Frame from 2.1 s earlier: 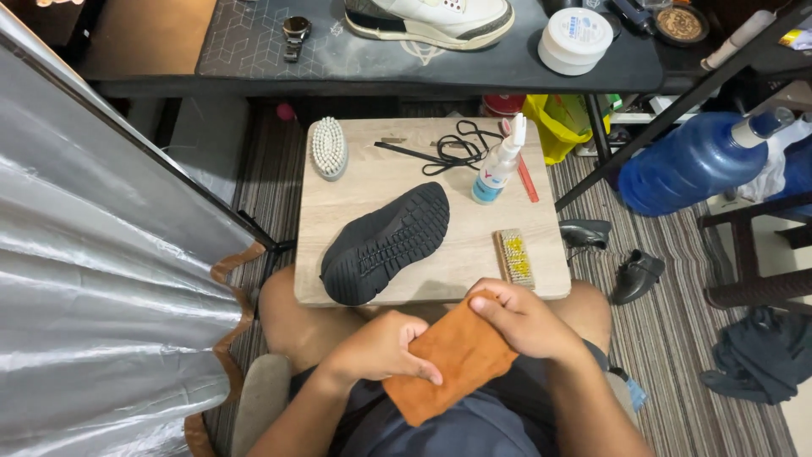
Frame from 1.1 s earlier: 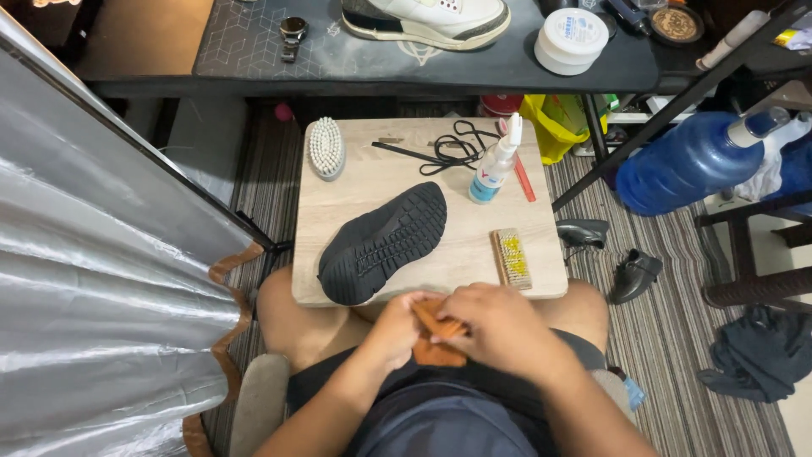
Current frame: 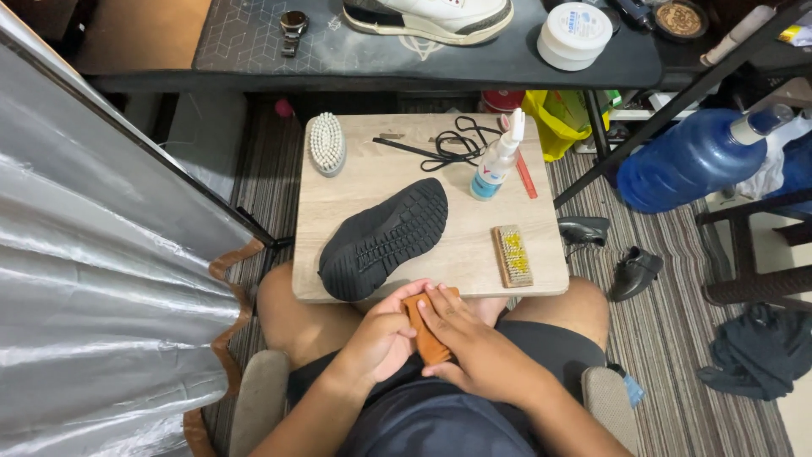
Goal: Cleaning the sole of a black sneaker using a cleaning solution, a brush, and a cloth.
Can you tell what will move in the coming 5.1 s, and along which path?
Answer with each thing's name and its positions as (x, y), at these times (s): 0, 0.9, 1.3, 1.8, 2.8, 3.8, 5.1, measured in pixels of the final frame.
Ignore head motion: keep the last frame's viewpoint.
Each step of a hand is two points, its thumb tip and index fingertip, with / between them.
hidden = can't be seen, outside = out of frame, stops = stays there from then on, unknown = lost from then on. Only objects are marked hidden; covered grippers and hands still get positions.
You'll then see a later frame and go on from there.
orange cloth: (430, 326) (422, 290) (423, 293) (444, 330) (470, 227) (323, 300) (362, 265)
left hand: (413, 332)/(431, 284) (419, 300)/(412, 256) (396, 321)/(417, 260) (428, 320)/(414, 317) (365, 308)/(343, 253) (330, 263)/(328, 276) (374, 319)/(339, 259)
right hand: (424, 375)/(419, 302) (430, 340)/(411, 304) (425, 339)/(414, 295) (448, 337)/(432, 311) (469, 224)/(473, 204) (308, 353)/(292, 333) (352, 272)/(349, 260)

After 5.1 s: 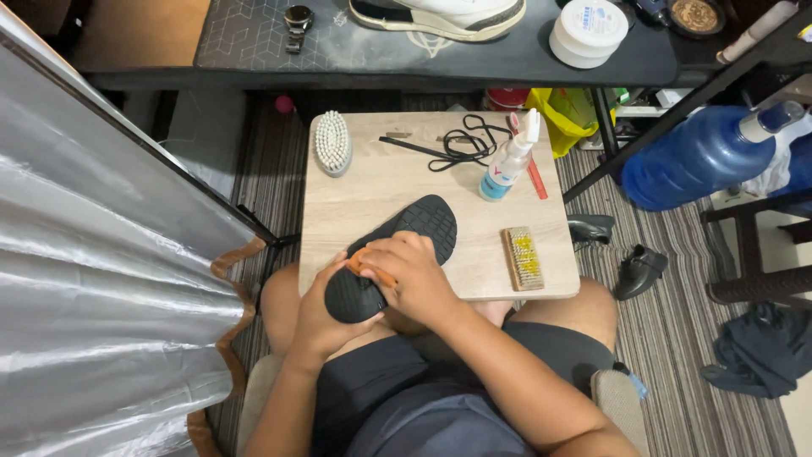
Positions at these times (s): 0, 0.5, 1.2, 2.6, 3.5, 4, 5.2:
orange cloth: (368, 268) (350, 313) (394, 259) (419, 225) (414, 228) (451, 206) (448, 192)
left hand: (379, 321)/(343, 261) (372, 320)/(345, 257) (380, 321)/(347, 259) (379, 321)/(345, 260) (377, 315)/(342, 254) (363, 307)/(325, 254) (379, 288)/(367, 240)
right hand: (358, 275)/(355, 264) (344, 327)/(338, 316) (385, 269)/(380, 268) (414, 226)/(417, 222) (402, 227)/(401, 219) (441, 207)/(443, 193) (441, 196)/(452, 202)

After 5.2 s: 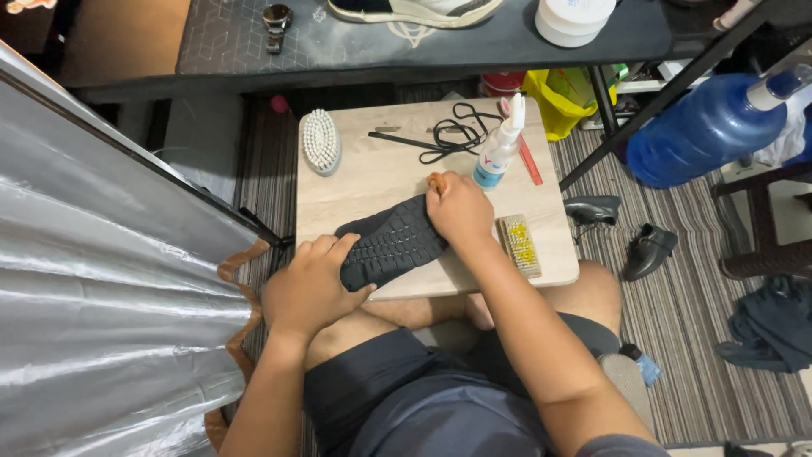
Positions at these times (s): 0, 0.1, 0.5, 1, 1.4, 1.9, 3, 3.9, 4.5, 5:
orange cloth: (439, 185) (451, 194) (449, 214) (408, 241) (445, 232) (342, 279) (420, 196) (423, 228) (454, 255) (454, 255)
black sneaker: (387, 244) (387, 243) (367, 232) (375, 246) (361, 242) (198, 253) (234, 267) (290, 248) (277, 239) (269, 248)
wooden brush with yellow bristles: (519, 246) (519, 246) (519, 246) (519, 246) (519, 246) (519, 246) (519, 246) (519, 246) (513, 244) (361, 202)
left hand: (371, 287)/(357, 240) (370, 287)/(356, 240) (366, 276)/(353, 241) (390, 322)/(375, 274) (364, 321)/(328, 277) (257, 346)/(136, 347) (274, 362)/(150, 356) (308, 339)/(206, 329) (302, 334)/(197, 322) (296, 342)/(187, 334)
right hand: (431, 190)/(444, 195) (439, 198)/(452, 207) (447, 221)/(444, 196) (418, 253)/(399, 227) (450, 248)/(444, 214) (340, 299)/(332, 270) (391, 197)/(404, 175) (403, 254)/(402, 230) (502, 263)/(539, 224) (365, 216)/(381, 182)

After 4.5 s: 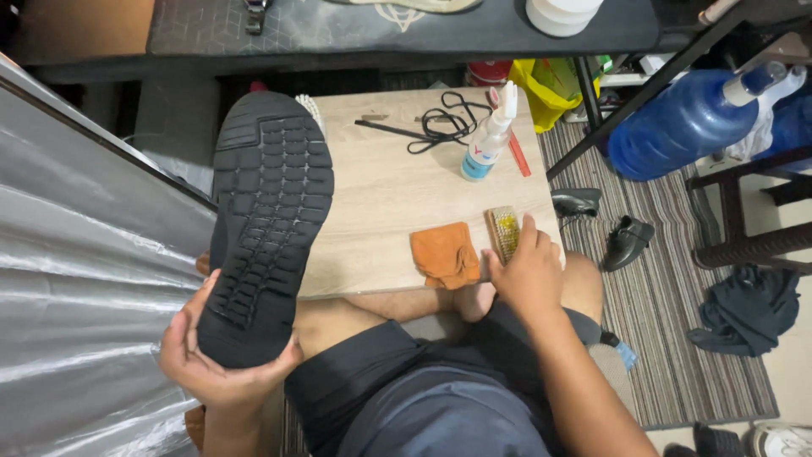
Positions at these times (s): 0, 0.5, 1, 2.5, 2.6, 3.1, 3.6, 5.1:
orange cloth: (445, 254) (445, 254) (445, 254) (476, 226) (450, 227) (417, 230) (372, 234) (419, 184)
black sneaker: (264, 228) (255, 239) (268, 251) (306, 235) (306, 236) (282, 244) (269, 241) (290, 245)
wooden brush with yellow bristles: (504, 234) (352, 190) (343, 131) stops
left hand: (292, 327)/(179, 317) (285, 336)/(169, 330) (290, 344)/(185, 326) (312, 327)/(221, 295) (312, 329)/(219, 295) (281, 332)/(184, 319) (274, 339)/(164, 327) (300, 340)/(193, 314)
right hand: (492, 252)/(529, 213) (354, 205)/(369, 170) (336, 187)/(353, 152) (466, 253)/(467, 219) (438, 254)/(439, 221) (339, 262)/(320, 228) (390, 257)/(369, 231) (402, 204)/(400, 181)

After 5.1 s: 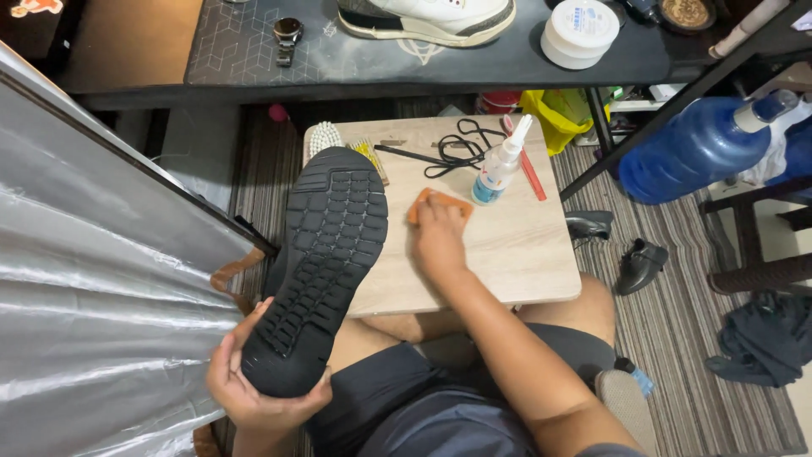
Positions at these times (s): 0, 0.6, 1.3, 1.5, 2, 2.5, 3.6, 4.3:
orange cloth: (439, 209) hidden hidden hidden (473, 262) (599, 252) (492, 233) (433, 248)
black sneaker: (318, 269) (311, 275) (345, 266) (347, 264) (369, 265) (407, 273) (428, 270) (429, 267)
left hand: (325, 362)/(227, 335) (314, 370)/(211, 353) (344, 370)/(243, 333) (347, 371)/(248, 331) (363, 367)/(277, 321) (386, 355)/(361, 279) (400, 331)/(384, 263) (399, 329)/(386, 267)
right hand: (420, 227)/(418, 205) (352, 253)/(349, 257) (368, 284)/(371, 282) (372, 291)/(377, 287) (454, 286)/(453, 264) (603, 261)/(600, 244) (489, 243)/(493, 225) (422, 266)/(423, 254)

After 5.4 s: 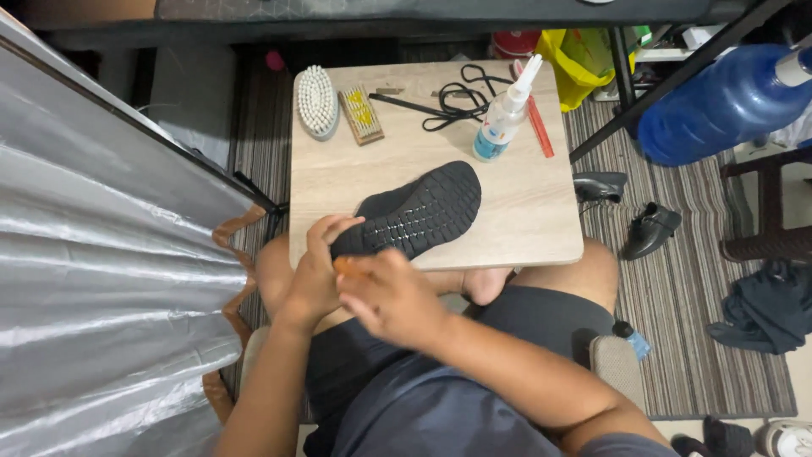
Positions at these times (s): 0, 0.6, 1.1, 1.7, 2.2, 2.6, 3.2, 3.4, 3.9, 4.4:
orange cloth: (351, 268) (380, 293) (486, 280) (465, 355) (450, 358) (477, 352) (446, 219) (384, 298) (438, 187) (389, 291)
black sneaker: (409, 216) (402, 214) (429, 206) (468, 197) (490, 199) (492, 204) (482, 236) (474, 218) (455, 256) (459, 220)
left hand: (372, 280)/(335, 219) (396, 283)/(341, 219) (416, 295)/(351, 222) (462, 301)/(375, 225) (458, 298)/(374, 231) (460, 315)/(380, 233) (467, 316)/(383, 235) (437, 301)/(369, 230) (450, 320)/(367, 236) (432, 303)/(349, 226)
right hand: (344, 290)/(338, 273) (377, 313)/(367, 300) (477, 282)/(473, 268) (464, 344)/(449, 276) (450, 347)/(427, 285) (452, 365)/(473, 318) (441, 227)/(442, 206) (395, 311)/(393, 295) (438, 209)/(439, 190) (375, 310)/(370, 299)

